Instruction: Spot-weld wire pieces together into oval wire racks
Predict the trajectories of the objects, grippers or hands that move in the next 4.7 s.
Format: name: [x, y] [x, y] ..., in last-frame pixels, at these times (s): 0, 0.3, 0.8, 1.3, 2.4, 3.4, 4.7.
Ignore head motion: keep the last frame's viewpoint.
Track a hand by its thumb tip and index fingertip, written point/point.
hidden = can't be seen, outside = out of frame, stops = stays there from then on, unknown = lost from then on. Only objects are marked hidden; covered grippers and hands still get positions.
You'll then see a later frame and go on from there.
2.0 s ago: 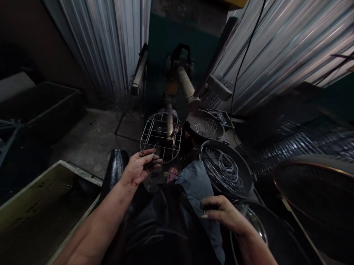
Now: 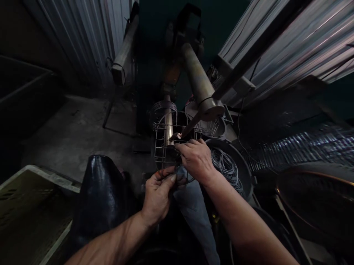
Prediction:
oval wire rack: [177, 140] [176, 140] [176, 142] [181, 138] [175, 215] [176, 211] [142, 210]
left hand: [176, 175]/[173, 170] [177, 172]/[174, 167] [179, 172]/[176, 166] [178, 163]/[175, 156] [151, 215]/[154, 207] [150, 196]/[150, 193] [105, 216]/[106, 199]
right hand: [179, 151]/[174, 148] [179, 148]/[174, 146] [178, 146]/[176, 146] [205, 144]/[203, 142] [207, 194]/[203, 188] [202, 197]/[204, 194] [190, 208]/[190, 208]

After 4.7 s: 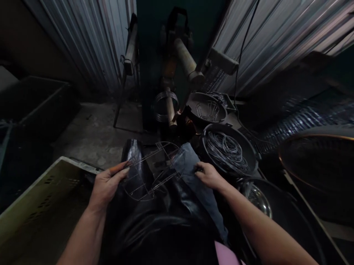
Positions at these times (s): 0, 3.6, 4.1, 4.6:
oval wire rack: [155, 171] hidden hidden [70, 164]

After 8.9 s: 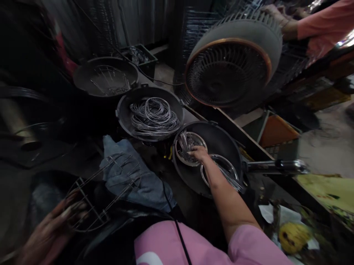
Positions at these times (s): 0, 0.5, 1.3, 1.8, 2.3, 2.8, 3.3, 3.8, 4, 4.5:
oval wire rack: [104, 193] [98, 197] [97, 191] [52, 199] [68, 205] [92, 197] [79, 209] [91, 197] stops
oval wire ring: hidden hidden [151, 121] [179, 112] [146, 144] [103, 177] [79, 203] [91, 197] stops
left hand: [75, 208]/[76, 192] [61, 222]/[65, 200] [60, 210]/[63, 195] [3, 246]/[6, 225] [46, 245]/[28, 229] [60, 215]/[62, 205] [30, 227]/[51, 213] [53, 229]/[57, 207] [49, 230]/[57, 208] [50, 230]/[60, 211]
right hand: [187, 153]/[188, 152] [162, 126]/[164, 122] [158, 120]/[158, 117] [199, 121]/[200, 114] [170, 148]/[176, 147] [114, 168]/[124, 159] [90, 173]/[101, 166] [107, 165]/[115, 159] [108, 165]/[116, 159] [112, 166]/[118, 156]

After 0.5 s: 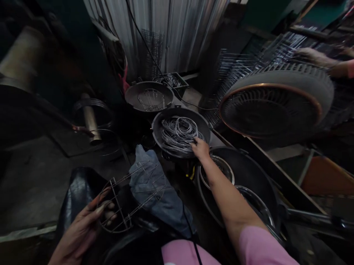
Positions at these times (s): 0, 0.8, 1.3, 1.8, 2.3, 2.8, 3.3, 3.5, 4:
oval wire rack: [132, 197] [133, 190] [112, 187] [115, 196] [128, 195] [119, 203] [127, 195] stops
oval wire ring: hidden [181, 137] [216, 135] [192, 159] [149, 179] [120, 197] [127, 195] stops
left hand: [107, 210]/[107, 191] [106, 199]/[107, 186] [78, 215]/[79, 198] [92, 227]/[85, 207] [101, 204]/[103, 195] [82, 206]/[96, 199] [95, 214]/[99, 195] [93, 214]/[99, 196] [94, 214]/[100, 200]
right hand: [192, 143]/[193, 139] [189, 137]/[189, 134] [238, 147]/[240, 141] [221, 169]/[226, 168] [169, 174]/[175, 168] [136, 173]/[143, 169] [144, 169]/[150, 166] [145, 169]/[150, 165] [147, 171]/[152, 163]

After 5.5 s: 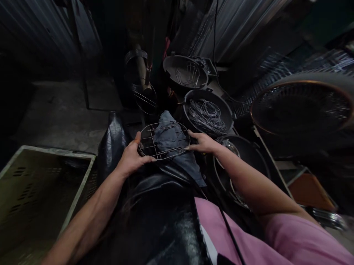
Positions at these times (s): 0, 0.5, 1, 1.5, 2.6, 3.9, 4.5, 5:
oval wire rack: [165, 140] [163, 139] [162, 136] [165, 138] [164, 143] [167, 133] [149, 128] [148, 126]
oval wire ring: [165, 140] [163, 139] [162, 137] [165, 138] [164, 143] [167, 133] [149, 128] [148, 126]
left hand: [151, 158]/[140, 133] [150, 154]/[139, 133] [133, 138]/[136, 136] [143, 130]/[143, 129] [144, 142]/[149, 138] [142, 124]/[146, 120] [118, 123]/[121, 120] [116, 122]/[118, 119]
right hand: [186, 148]/[185, 132] [184, 147]/[185, 128] [188, 134]/[183, 130] [180, 119]/[179, 124] [191, 129]/[188, 127] unknown

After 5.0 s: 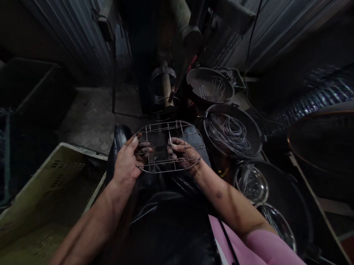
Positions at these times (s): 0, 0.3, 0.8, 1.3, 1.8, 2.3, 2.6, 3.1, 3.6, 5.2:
oval wire rack: [168, 146] [169, 146] [171, 144] [174, 126] [172, 124] [174, 123] [174, 121] [173, 114] [174, 114] hidden
oval wire ring: [168, 146] [169, 146] [171, 144] [174, 126] [172, 124] [174, 123] [174, 121] [173, 114] [174, 114] hidden
short wire piece: [170, 141] [172, 141] [172, 138] [175, 121] [174, 120] [175, 118] [175, 117] [175, 108] [175, 108] hidden
left hand: [139, 140]/[141, 136] [140, 140]/[142, 136] [141, 134]/[141, 130] [145, 115]/[144, 113] [145, 113]/[146, 112] [147, 113]/[147, 111] [145, 109]/[144, 108] [145, 101]/[143, 100] [145, 101]/[145, 100] unknown
right hand: [172, 147]/[170, 144] [174, 147]/[173, 144] [173, 142]/[172, 142] [176, 127]/[174, 126] [176, 124]/[175, 123] [176, 124]/[176, 123] [176, 121]/[175, 121] [176, 113]/[175, 113] [177, 113]/[175, 112] [251, 170]/[249, 170]

